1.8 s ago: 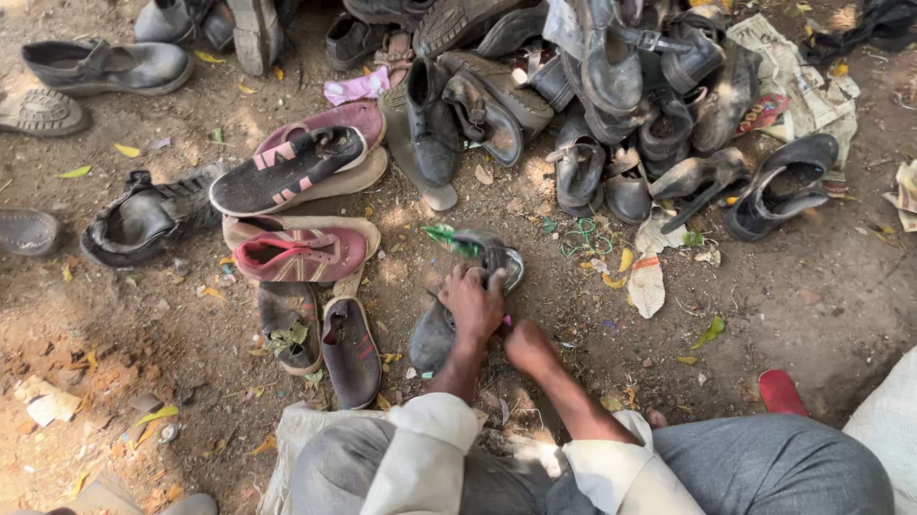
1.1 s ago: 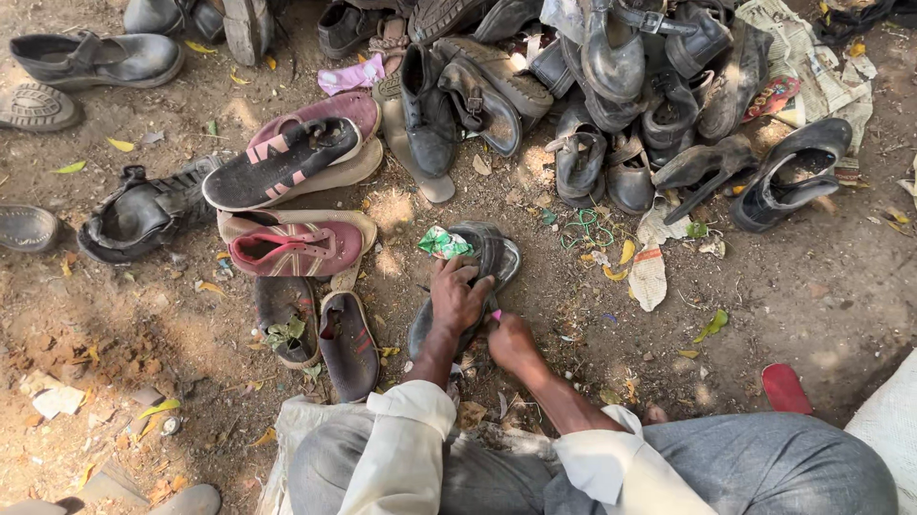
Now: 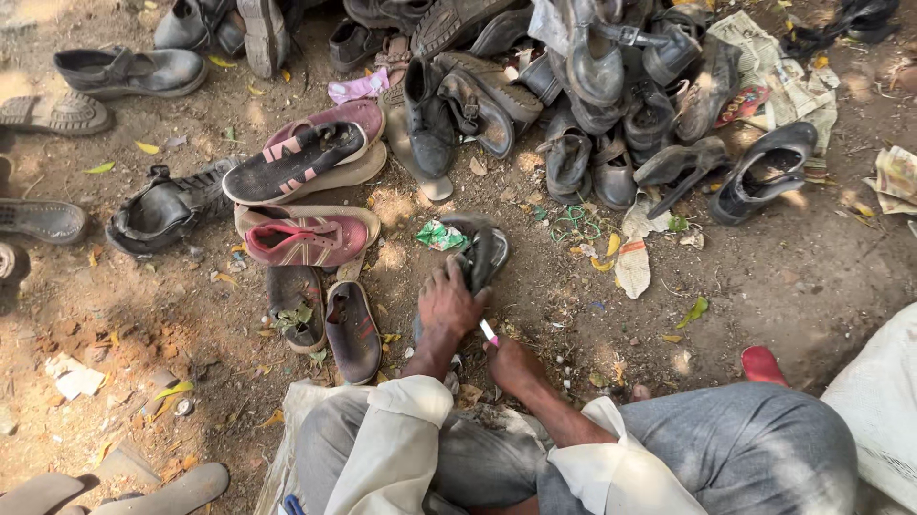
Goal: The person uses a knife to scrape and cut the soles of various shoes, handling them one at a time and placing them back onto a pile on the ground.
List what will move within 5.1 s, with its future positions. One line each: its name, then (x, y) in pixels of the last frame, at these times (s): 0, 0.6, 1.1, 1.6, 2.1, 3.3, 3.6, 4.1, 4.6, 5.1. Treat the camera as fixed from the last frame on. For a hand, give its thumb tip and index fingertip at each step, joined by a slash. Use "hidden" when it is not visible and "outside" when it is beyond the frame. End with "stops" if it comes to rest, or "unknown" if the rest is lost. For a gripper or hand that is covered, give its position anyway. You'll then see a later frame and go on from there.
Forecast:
knife with pink handle: (489, 333) (512, 321) (495, 321) (490, 331) hidden (502, 340) (502, 334) (493, 337) (494, 335) (510, 322)
worn black leather shoe: (466, 275) (470, 280) (468, 280) (467, 275) (463, 279) (459, 269) (455, 263) (459, 257) (444, 254) (448, 264)
left hand: (487, 292)/(446, 253) (480, 276)/(446, 261) (477, 274)/(444, 259) (475, 276)/(446, 260) (470, 273)/(445, 267) (504, 294)/(492, 250) (508, 297)/(497, 283) (508, 278)/(500, 276) (498, 257)/(489, 259) (499, 287)/(485, 263)
right hand: (488, 345)/(493, 355) (519, 335)/(520, 352) (507, 334)/(509, 351) (490, 339)/(494, 359) (481, 356)/(477, 374) (492, 341)/(498, 353) (495, 340)/(497, 357) (488, 343)/(489, 363) (484, 347)/(482, 369) (505, 334)/(504, 350)

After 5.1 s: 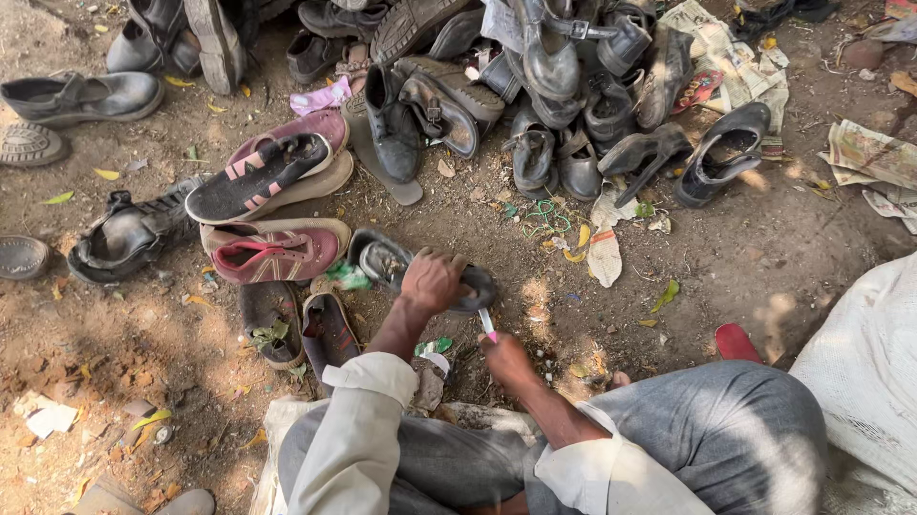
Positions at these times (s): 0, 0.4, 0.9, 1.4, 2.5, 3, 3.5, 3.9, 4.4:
knife with pink handle: (487, 325) (501, 298) (491, 331) (456, 361) (495, 301) (487, 323) (477, 341) (471, 351) (488, 323)
worn black leather shoe: (421, 272) (430, 285) (434, 292) (439, 286) (460, 276) (461, 274) (460, 277) (451, 274) (406, 288)
dark shoe sole: hidden hidden hidden hidden hidden hidden (485, 270) (484, 274) (460, 288)
left hand: (473, 291)/(458, 268) (480, 277)/(458, 266) (481, 269)/(462, 267) (478, 264)/(461, 265) (456, 251)/(443, 263) (455, 246)/(444, 259) (452, 248)/(443, 260) (442, 246)/(437, 257) (392, 265)/(372, 268)
right hand: (483, 338)/(483, 353) (500, 309)/(505, 320) (486, 341)/(490, 366) (460, 381)/(464, 391) (498, 308)/(503, 318) (493, 336)/(485, 343) (479, 351)/(476, 361) (469, 360)/(475, 367) (505, 345)/(510, 357)

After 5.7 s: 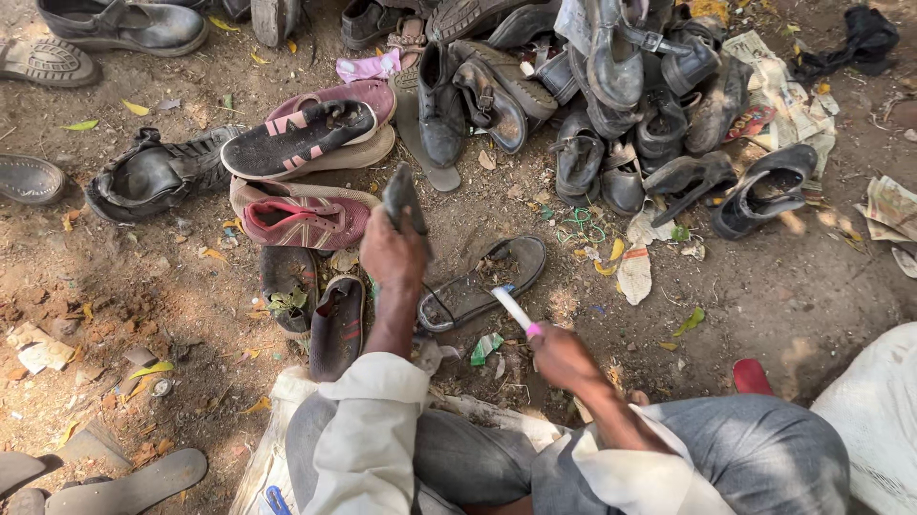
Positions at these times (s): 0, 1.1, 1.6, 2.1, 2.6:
knife with pink handle: (517, 312) (561, 283) (558, 278) (572, 268) (545, 286)
worn black leather shoe: (405, 212) (470, 286) stops
left hand: (404, 209)/(397, 215) (511, 280)/(497, 251) (511, 278)/(501, 255) (514, 268)/(493, 251) (531, 283)/(501, 252)
right hand: (534, 338)/(533, 341) (571, 309)/(576, 307) (567, 289)/(558, 292) (578, 283)/(578, 290) (550, 297)/(543, 303)

